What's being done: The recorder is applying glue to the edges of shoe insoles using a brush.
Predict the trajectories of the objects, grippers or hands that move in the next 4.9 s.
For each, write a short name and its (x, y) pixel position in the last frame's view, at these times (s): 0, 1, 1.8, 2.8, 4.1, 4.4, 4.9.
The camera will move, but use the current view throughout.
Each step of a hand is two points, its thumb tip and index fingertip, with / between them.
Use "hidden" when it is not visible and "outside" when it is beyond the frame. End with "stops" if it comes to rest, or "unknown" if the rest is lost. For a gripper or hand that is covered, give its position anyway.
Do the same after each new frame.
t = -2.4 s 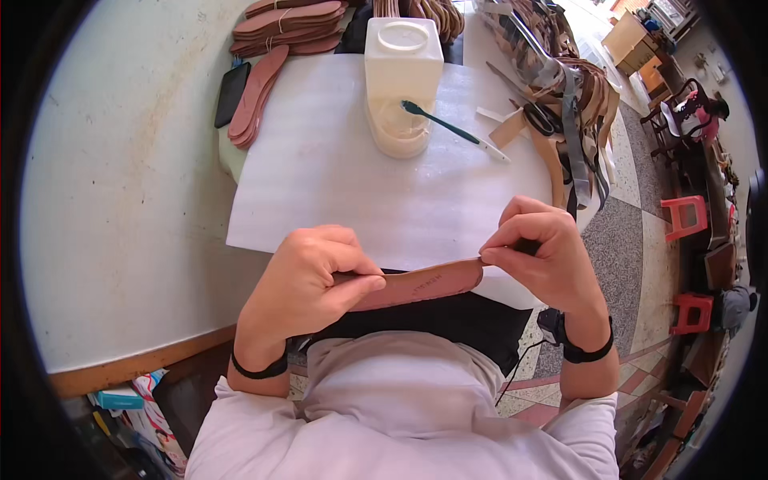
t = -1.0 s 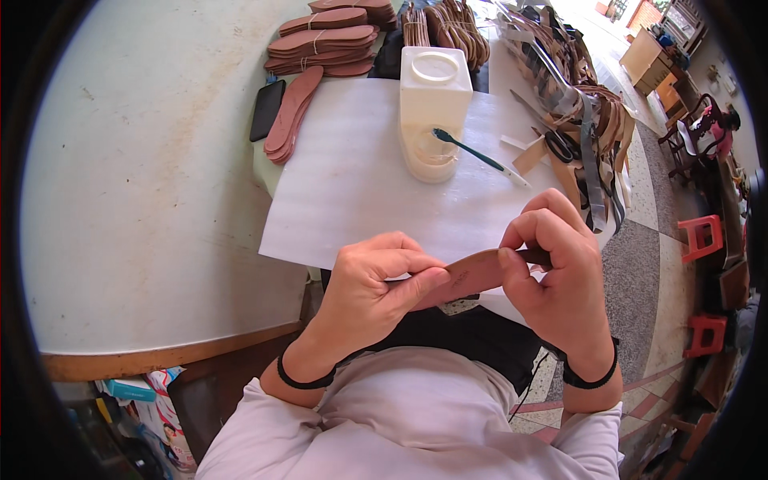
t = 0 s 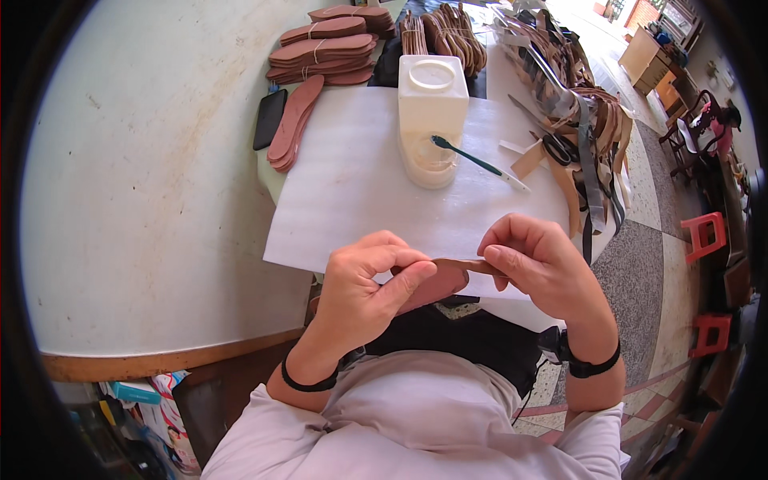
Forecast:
reddish-brown shoe insole: (420, 286) (406, 273) (431, 285) (414, 284) (421, 275) stops
tan edging strip: (468, 263) (453, 250) (469, 245) (432, 250) (429, 249) (428, 249) (431, 258)
left hand: (430, 268)/(426, 265) (404, 236)/(403, 243) (435, 246)/(437, 225) (403, 221)/(404, 231) (393, 208)/(399, 217) stops
right hand: (486, 251)/(483, 257) (462, 264)/(464, 263) (475, 260)/(476, 256) (458, 259)/(460, 258) (454, 274)/(458, 269) (453, 275)/(455, 270) (452, 281)/(452, 275)

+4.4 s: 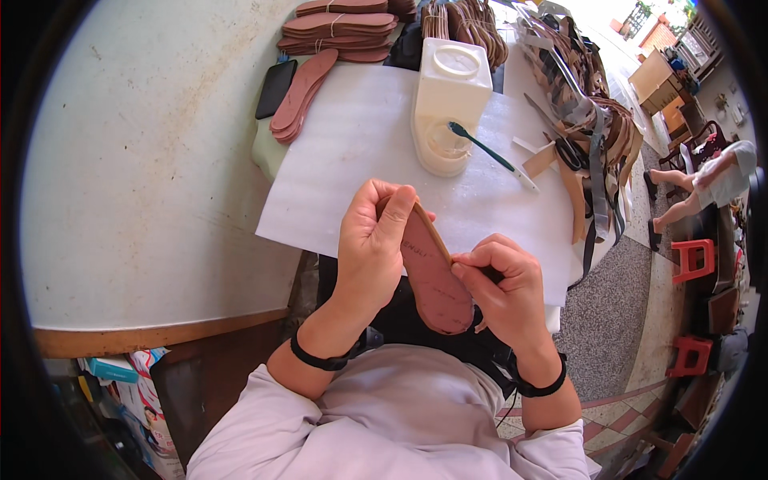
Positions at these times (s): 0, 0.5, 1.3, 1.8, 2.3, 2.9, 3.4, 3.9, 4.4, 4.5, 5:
reddish-brown shoe insole: (426, 264) (429, 267) (434, 260) (421, 249) (409, 247) (399, 243) (402, 240) (404, 238) (402, 221) (398, 218) (389, 215)
tan edging strip: (437, 238) (439, 247) (452, 252) (455, 250) (452, 253) (441, 255) (445, 256) (447, 256) (456, 256) (455, 254) (451, 264)
left hand: (404, 189)/(409, 201) (404, 191)/(408, 200) (441, 229)/(392, 167) (436, 221)/(418, 189) (414, 206)/(398, 175) (398, 199)/(383, 171) (400, 193)/(382, 169) (403, 194)/(390, 183) (441, 225)/(423, 193) (451, 239)/(432, 207) (431, 222)/(411, 196)
right hand: (458, 268)/(462, 262) (457, 274)/(457, 268) (467, 264)/(466, 259) (472, 255)/(471, 255) (480, 260)/(479, 256) (471, 274)/(470, 273) (467, 277)/(467, 277) (466, 282)/(465, 281) (463, 275)/(465, 274) (462, 273)/(464, 271) (474, 271)/(472, 274)

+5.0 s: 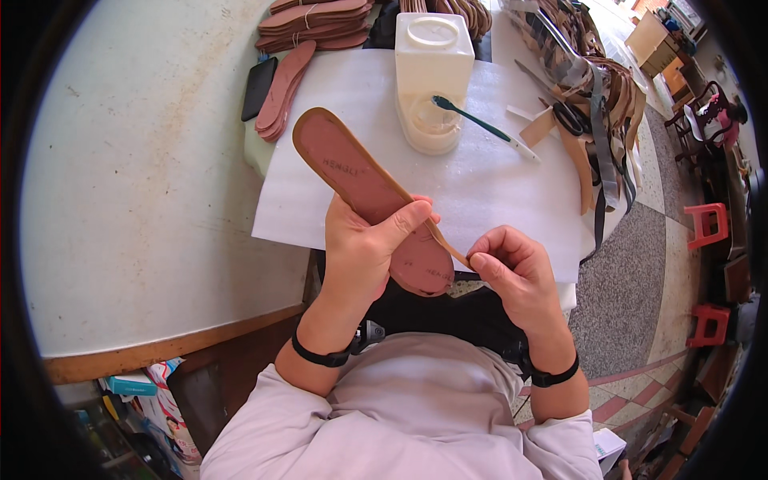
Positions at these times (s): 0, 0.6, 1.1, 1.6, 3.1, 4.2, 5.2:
reddish-brown shoe insole: (377, 202) (373, 201) (374, 199) (374, 199) (355, 189) (385, 173) (491, 231)
tan edging strip: (449, 247) (446, 243) (447, 238) (447, 237) (427, 238) (449, 207) (516, 244)
left hand: (423, 205)/(399, 179) (411, 195)/(383, 167) (409, 188)/(384, 166) (410, 185)/(393, 176) (410, 202)/(369, 160) (456, 228)/(426, 190) (492, 306)/(493, 233)
right hand: (476, 253)/(474, 256) (468, 266)/(471, 269) (463, 267)/(465, 270) (462, 268)/(465, 270) (440, 257)/(443, 251) (460, 272)/(462, 262) (514, 246)/(514, 249)

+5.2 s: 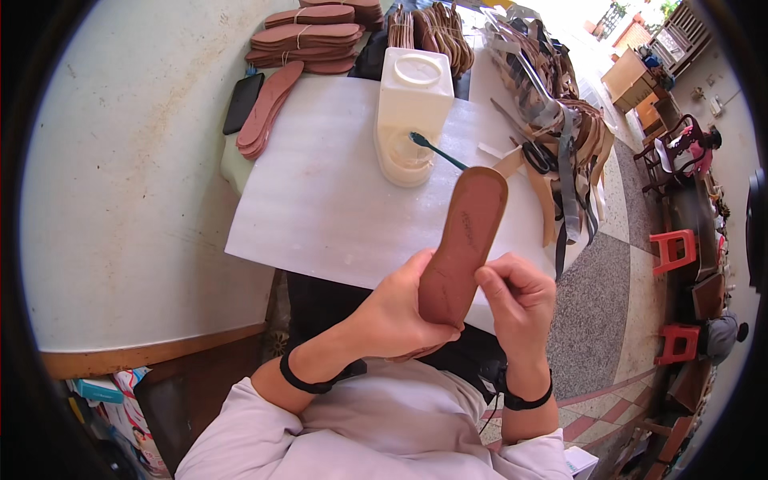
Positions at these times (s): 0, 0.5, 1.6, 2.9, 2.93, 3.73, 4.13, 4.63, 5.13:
reddish-brown shoe insole: (456, 262) (462, 275) (476, 303) (474, 305) (475, 306) (457, 268) (460, 267) (456, 261) (464, 283)
tan edging strip: (479, 274) (485, 283) (493, 319) (487, 321) (487, 322) (477, 279) (478, 280) (475, 275) (483, 292)
left hand: (455, 331)/(457, 263) (448, 347)/(464, 283) (447, 353)/(461, 293) (438, 359)/(456, 298) (438, 360)/(457, 299) (443, 335)/(455, 276) (443, 333)/(456, 273) (445, 335)/(453, 271) (438, 350)/(453, 285)
right hand: (477, 276)/(477, 278) (492, 266)/(490, 276) (498, 257)/(499, 251) (510, 250)/(503, 254) (514, 248)/(505, 254) (469, 287)/(469, 294) (466, 294)/(466, 302) (458, 299)/(459, 307) (502, 257)/(496, 275)

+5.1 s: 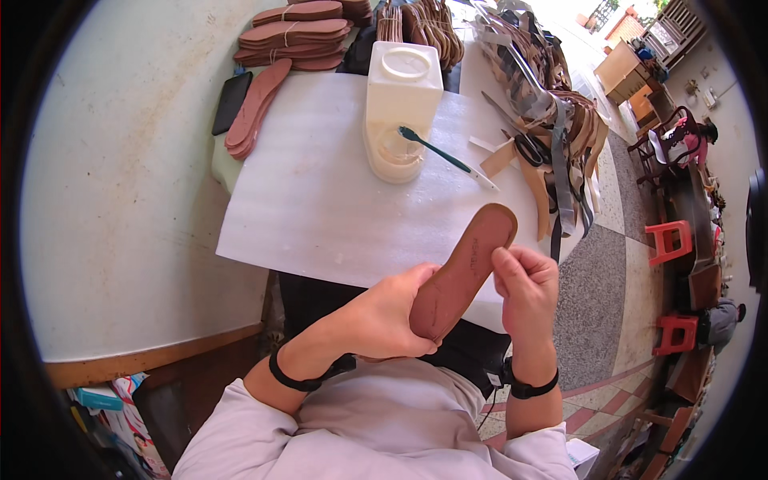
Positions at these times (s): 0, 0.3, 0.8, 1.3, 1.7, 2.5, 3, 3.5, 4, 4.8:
reddish-brown shoe insole: (457, 280) (457, 296) (457, 226) (396, 233) (408, 249) (443, 296) (440, 305) (439, 313) (442, 311) (429, 297)
tan edging strip: (478, 288) (472, 308) (365, 210) (325, 173) (365, 163) (448, 215) (466, 231) (478, 244) (479, 238) (460, 225)
left hand: (433, 348)/(447, 282) (420, 349)/(445, 285) (354, 255)/(340, 195) (367, 223)/(381, 216) (390, 234)/(402, 234) (442, 293)/(443, 282) (444, 301)/(450, 286) (441, 311)/(449, 297) (444, 302)/(452, 291) (430, 288)/(440, 283)
right hand: (496, 252)/(491, 270) (516, 252)/(507, 263) (555, 244)/(548, 247) (464, 298)/(456, 289) (448, 307)/(447, 305) (487, 252)/(475, 265) (500, 238)/(495, 240) (494, 254)/(490, 263) (499, 246)/(491, 259) (481, 248)/(476, 258)

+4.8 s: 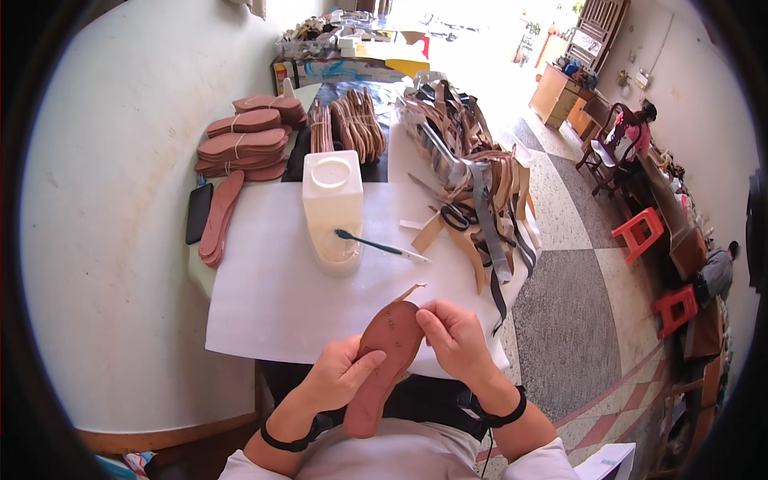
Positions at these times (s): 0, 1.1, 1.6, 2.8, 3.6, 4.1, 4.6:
reddish-brown shoe insole: (384, 362) (370, 360) (363, 362) (332, 335) (384, 362) (379, 377) (359, 341)
tan edging strip: (397, 300) (375, 286) (373, 285) (340, 251) (395, 288) (410, 316) (348, 261)
left hand: (382, 355)/(392, 350) (360, 338)/(367, 332) (344, 340)/(352, 324) (311, 307)/(308, 296) (382, 343)/(389, 339) (383, 366)/(394, 357) (347, 315)/(355, 312)
right hand: (419, 315)/(418, 323) (387, 340)/(386, 357) (396, 317)/(392, 334) (361, 335)/(365, 343) (412, 318)/(408, 341) (411, 317)/(409, 339) (363, 364)/(377, 378)

